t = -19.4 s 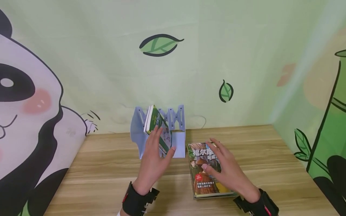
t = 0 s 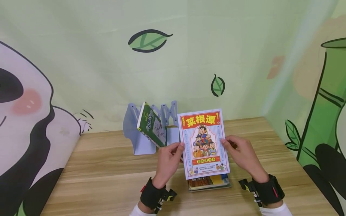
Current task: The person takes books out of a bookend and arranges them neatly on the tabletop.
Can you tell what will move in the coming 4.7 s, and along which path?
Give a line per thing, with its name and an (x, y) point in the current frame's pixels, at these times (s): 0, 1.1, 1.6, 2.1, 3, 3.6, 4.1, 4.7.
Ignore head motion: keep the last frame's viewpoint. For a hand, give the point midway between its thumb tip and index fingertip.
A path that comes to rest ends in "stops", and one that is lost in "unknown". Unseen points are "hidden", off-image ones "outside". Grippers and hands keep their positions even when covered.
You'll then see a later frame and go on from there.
pale blue book with red and yellow title: (203, 143) (204, 148) (203, 152) (203, 154) (203, 158) (203, 160) stops
left hand: (183, 142) (183, 147) (183, 149) (183, 152) (183, 154) stops
right hand: (215, 139) (214, 144) (214, 147) (214, 150) stops

